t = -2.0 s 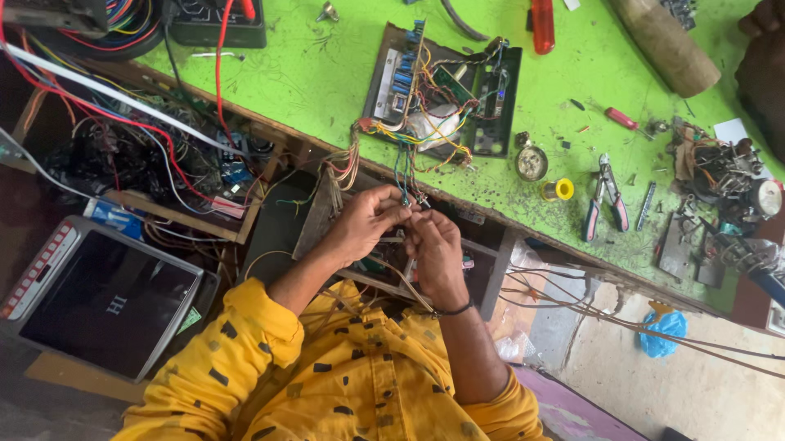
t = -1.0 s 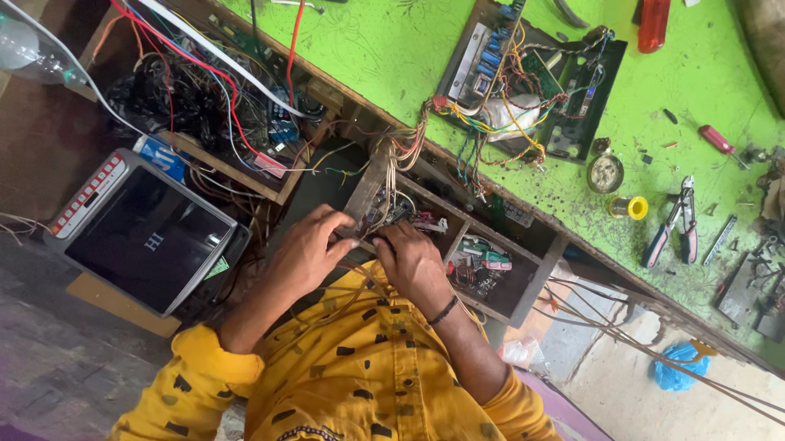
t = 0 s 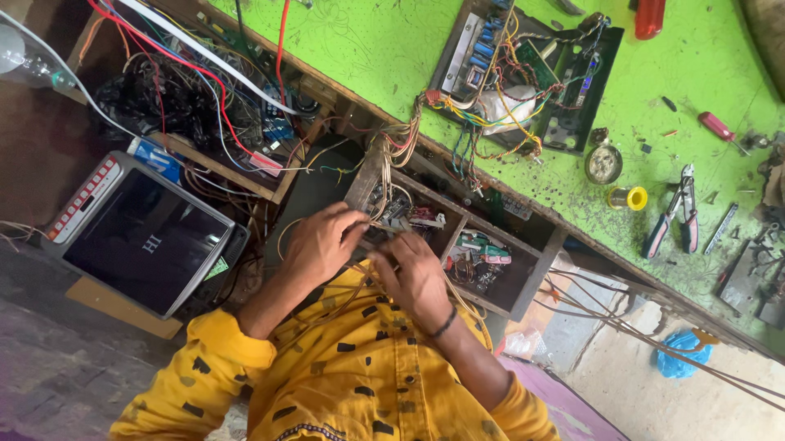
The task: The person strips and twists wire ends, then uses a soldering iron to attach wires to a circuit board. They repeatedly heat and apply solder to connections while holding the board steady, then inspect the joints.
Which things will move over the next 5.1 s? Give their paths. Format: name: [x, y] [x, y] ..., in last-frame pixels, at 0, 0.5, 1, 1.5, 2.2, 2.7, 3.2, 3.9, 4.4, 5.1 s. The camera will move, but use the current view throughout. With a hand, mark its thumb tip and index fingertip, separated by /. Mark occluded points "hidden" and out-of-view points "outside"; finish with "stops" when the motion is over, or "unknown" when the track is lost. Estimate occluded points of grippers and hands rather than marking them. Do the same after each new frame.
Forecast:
long brown twin cable: [399, 255] [411, 268] [391, 257] [394, 260] [406, 313] [443, 231] [417, 216] [481, 239] [471, 244] [467, 244]
bundle of beige wires: [386, 174] [387, 181] [373, 181] [373, 180] [357, 171] [357, 172] [370, 161] [392, 171] [405, 175] [402, 174]
left hand: [362, 229]/[363, 220] [375, 243]/[373, 243] [369, 243]/[370, 236] [382, 236]/[390, 244] [379, 223]/[381, 223] [367, 222]/[365, 224] [351, 225]/[325, 203] [418, 239]/[425, 228] [445, 240]/[454, 227] [436, 238]/[444, 228]
right hand: [375, 258]/[384, 253] [399, 261]/[406, 249] [387, 256]/[385, 249] [386, 265]/[389, 258] [352, 358]/[350, 356] [421, 216]/[430, 222] [390, 210]/[396, 207] [468, 245]/[458, 241] [456, 251]/[460, 246] [450, 252]/[452, 246]

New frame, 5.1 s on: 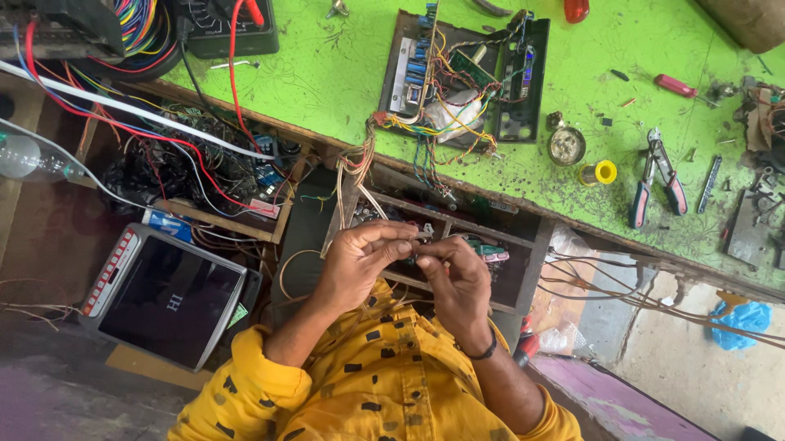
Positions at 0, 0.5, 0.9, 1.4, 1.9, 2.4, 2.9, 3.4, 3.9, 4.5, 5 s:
long brown twin cable: [429, 247] [428, 261] [427, 246] [426, 247] [422, 246] [418, 247] [417, 246] [419, 245] [412, 250] [408, 249] [406, 245]
bundle of beige wires: [367, 194] [368, 194] [370, 194] [368, 194] [367, 195] [360, 196] [355, 193] [345, 186] [352, 193] stops
left hand: [404, 248]/[411, 237] [400, 246]/[405, 237] [406, 253]/[415, 243] [403, 254]/[410, 253] [403, 254]/[405, 251] [404, 258]/[400, 257] [402, 256]/[401, 251] [398, 247]/[398, 243] [396, 259]/[397, 251] [395, 258]/[391, 255] [395, 261]/[390, 256]
right hand: [420, 258]/[422, 252] [455, 252]/[451, 234] [423, 254]/[426, 226] [418, 254]/[421, 236] [423, 246]/[424, 230] [421, 246]/[422, 243] [416, 245]/[418, 246] [437, 238]/[437, 234] [419, 248]/[415, 240] [411, 250]/[413, 243] [405, 242]/[407, 238]

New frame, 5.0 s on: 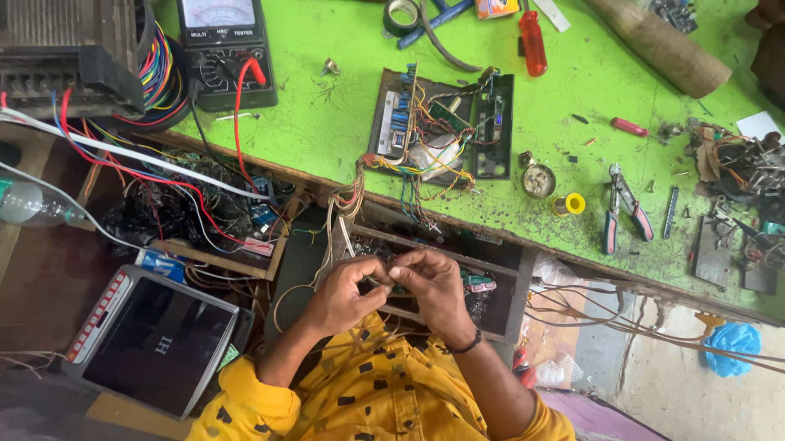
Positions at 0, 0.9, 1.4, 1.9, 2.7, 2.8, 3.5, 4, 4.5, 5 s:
long brown twin cable: [395, 274] [388, 290] [385, 291] [378, 284] [376, 292] [377, 292] [384, 285] [386, 280] [467, 325] [475, 317]
left hand: [385, 290]/[381, 285] [373, 299]/[372, 295] [370, 297]/[368, 290] [373, 289]/[379, 278] [375, 300]/[378, 284] [376, 292]/[376, 282] [361, 283]/[373, 275] [361, 286]/[375, 259] [409, 272]/[402, 232] [433, 131]/[420, 106]
right hand: [395, 272]/[396, 269] [397, 278]/[403, 279] [391, 285]/[402, 288] [388, 300]/[377, 276] [380, 292]/[384, 279] [383, 292]/[387, 279] [385, 280]/[390, 274] [388, 283]/[394, 282] [467, 246]/[470, 245] [456, 251]/[461, 247]

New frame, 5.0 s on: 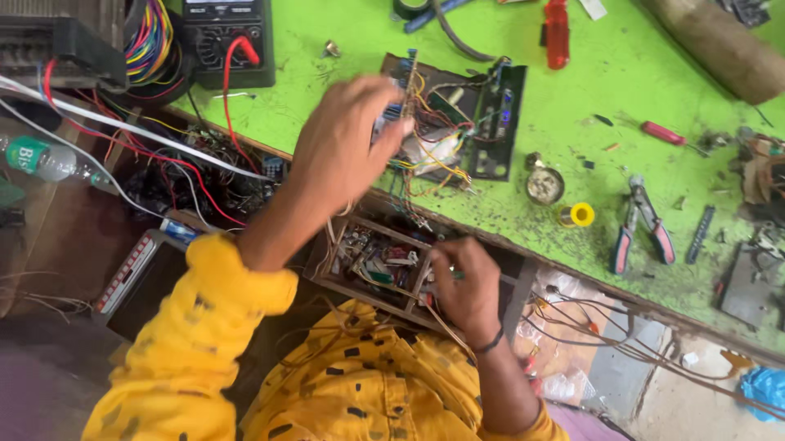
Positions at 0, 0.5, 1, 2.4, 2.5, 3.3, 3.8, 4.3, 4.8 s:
long brown twin cable: [444, 325] [376, 265] [376, 260] [377, 262] [381, 259] [381, 257] [379, 259] [383, 252] [450, 321]
bundle of beige wires: [331, 235] [331, 235] [313, 220] [325, 224] [327, 224] [333, 221] [328, 222] [336, 220] [338, 216]
left hand: [406, 124]/[395, 96] [325, 266]/[321, 249] [347, 269]/[348, 251] [348, 274]/[353, 268] [347, 271]/[355, 261] [349, 272]/[357, 255] [344, 271]/[350, 258] [343, 274]/[354, 264] [353, 277]/[363, 250]
right hand: [434, 253]/[441, 249] [348, 262]/[353, 252] [366, 256]/[370, 253] [362, 276]/[364, 270] [371, 275]/[377, 276] [372, 267]/[368, 271] [372, 266]/[376, 265] [384, 252]/[385, 249] [468, 216]/[473, 214]

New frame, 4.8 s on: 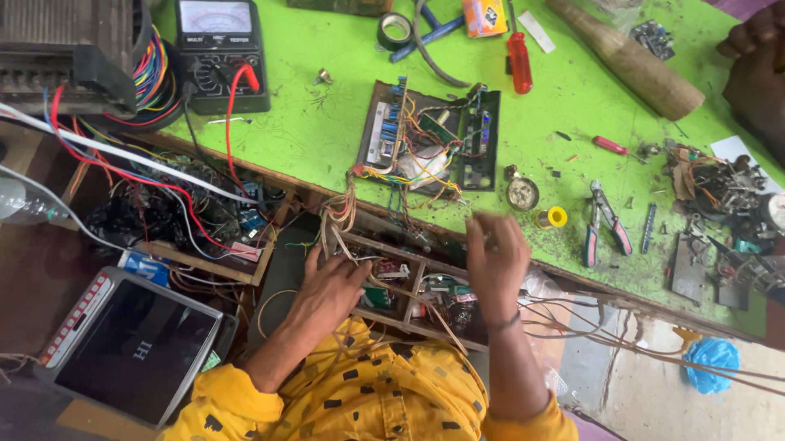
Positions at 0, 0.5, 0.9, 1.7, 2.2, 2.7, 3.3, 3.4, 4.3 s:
open black electronics case with wiring: [433, 140] [433, 140] [433, 140] [455, 151] [470, 171] [474, 177] [470, 178] [472, 180] [482, 182]
circuit board with blue capacitors: [395, 123] [395, 123] [395, 123] [416, 110] [439, 115] stops
left hand: [357, 291]/[365, 264] [431, 254]/[439, 219] [466, 204]/[465, 191] [428, 125]/[428, 96] [460, 123]/[458, 101] [469, 114]/[456, 108] [470, 118]/[457, 112] [468, 117]/[456, 111] [466, 135]/[452, 128]
right hand: [470, 222]/[474, 220] [468, 208]/[473, 208] [474, 210]/[477, 214] [487, 208]/[503, 186] [485, 242]/[497, 219] [500, 235]/[505, 221] [638, 262]/[637, 247] outside/[784, 322] outside

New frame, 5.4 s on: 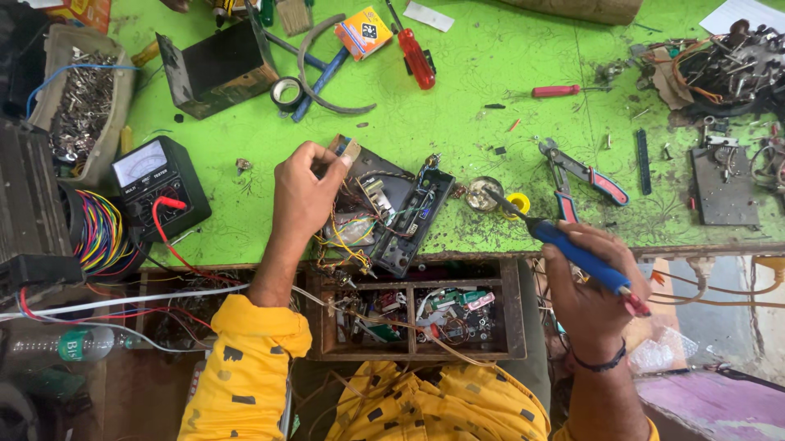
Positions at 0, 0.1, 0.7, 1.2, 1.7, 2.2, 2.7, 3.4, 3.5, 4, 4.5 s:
circuit board with blue capacitors: [346, 158] [346, 156] [347, 157] [345, 155] [344, 155] [346, 155] [346, 158] [350, 152] [351, 150] [352, 164] [361, 164]
blue-handled soldering iron: [562, 243] [574, 244] [463, 198] [448, 192] [447, 194] [451, 196] [472, 193] [490, 215] [491, 217] [499, 224] [432, 152]
left hand: [345, 159]/[334, 166] [353, 170]/[336, 170] [351, 173]/[341, 170] [351, 173]/[339, 174] [350, 172]/[339, 174] [349, 171]/[337, 171] [349, 167]/[333, 170] [347, 167]/[351, 158] [346, 166]/[350, 155] [361, 154]/[364, 145] [369, 166]/[371, 124]
right hand: [551, 246]/[575, 238] [559, 242]/[593, 239] [460, 194]/[461, 183] [449, 192]/[450, 182] [442, 198]/[446, 186] [454, 195]/[456, 186] [467, 200]/[473, 186] [487, 218]/[490, 206] [488, 221]/[491, 208] [494, 227]/[496, 215] [401, 192]/[395, 173]

